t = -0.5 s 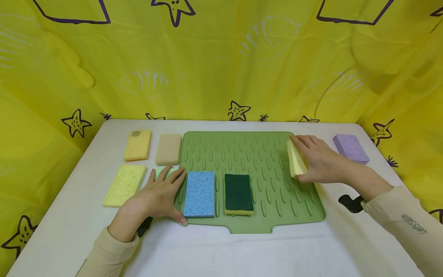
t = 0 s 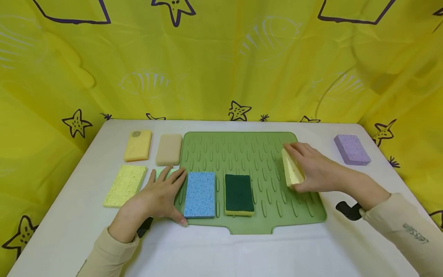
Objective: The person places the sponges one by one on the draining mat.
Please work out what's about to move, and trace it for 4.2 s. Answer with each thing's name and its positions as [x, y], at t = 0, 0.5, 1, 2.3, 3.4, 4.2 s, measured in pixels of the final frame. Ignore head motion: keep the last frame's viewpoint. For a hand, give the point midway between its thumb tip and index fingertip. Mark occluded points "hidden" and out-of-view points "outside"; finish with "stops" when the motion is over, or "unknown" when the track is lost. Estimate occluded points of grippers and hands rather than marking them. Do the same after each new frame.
pale yellow sponge: [293, 168] [286, 178] [277, 187] [273, 194] stops
right hand: [291, 165] [283, 174] [273, 184] [266, 194] [280, 169] [314, 152]

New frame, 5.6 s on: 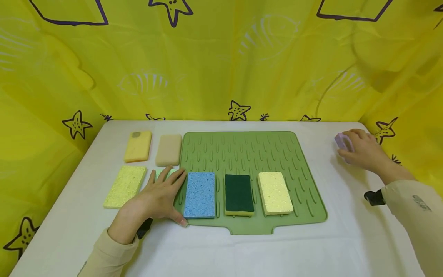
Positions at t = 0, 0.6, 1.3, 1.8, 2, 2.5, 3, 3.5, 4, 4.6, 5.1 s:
purple sponge: [348, 145] [349, 145] [350, 145] [349, 144] [347, 144] [344, 144] [340, 146] [332, 148] [324, 154] [313, 167] [306, 176]
right hand: [345, 142] [347, 141] [348, 143] [346, 142] [345, 142] [342, 143] [338, 146] [331, 150] [325, 156] [314, 165] [307, 171]

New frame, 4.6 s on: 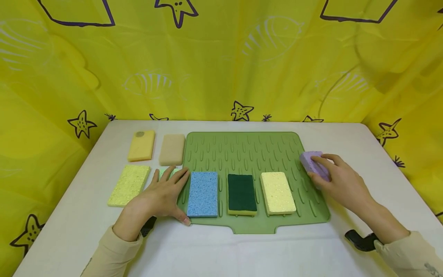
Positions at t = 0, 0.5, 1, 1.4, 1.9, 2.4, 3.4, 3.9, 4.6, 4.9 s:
purple sponge: [316, 167] [309, 176] [306, 183] [304, 187] [306, 190] stops
right hand: [317, 165] [309, 172] [305, 180] [302, 185] [303, 189] [307, 182] [310, 153] [306, 151] stops

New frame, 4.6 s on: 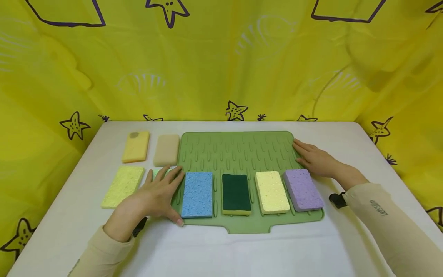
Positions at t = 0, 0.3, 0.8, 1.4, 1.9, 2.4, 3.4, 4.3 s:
mint green sponge: [157, 175] [157, 175] [157, 175] [171, 189] [173, 188] [173, 184] [206, 158] [220, 151]
left hand: [187, 197] [184, 195] [172, 193] [174, 188] [173, 187] [172, 182] [203, 161] [221, 150]

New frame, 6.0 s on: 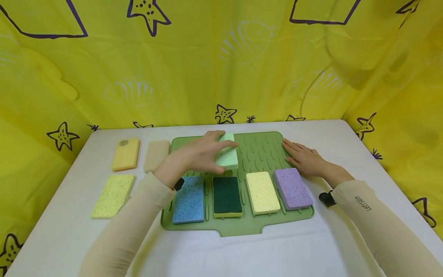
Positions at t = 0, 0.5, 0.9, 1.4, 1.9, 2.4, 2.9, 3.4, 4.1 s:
mint green sponge: [226, 152] [239, 151] [253, 150] [263, 148] [272, 147] [277, 148] [278, 150] stops
left hand: [234, 157] [248, 154] [260, 152] [270, 150] [277, 150] [283, 154] [282, 155] [283, 158] [280, 148]

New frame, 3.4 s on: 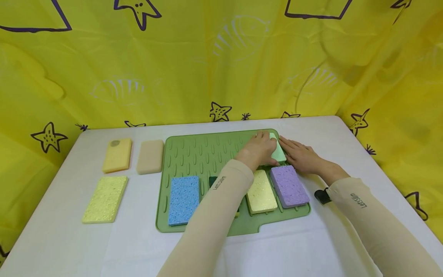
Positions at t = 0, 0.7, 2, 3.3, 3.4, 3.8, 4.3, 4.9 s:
left hand: [279, 155] [276, 146] [238, 133] [190, 141] [186, 142] [176, 146] [168, 152] [166, 157]

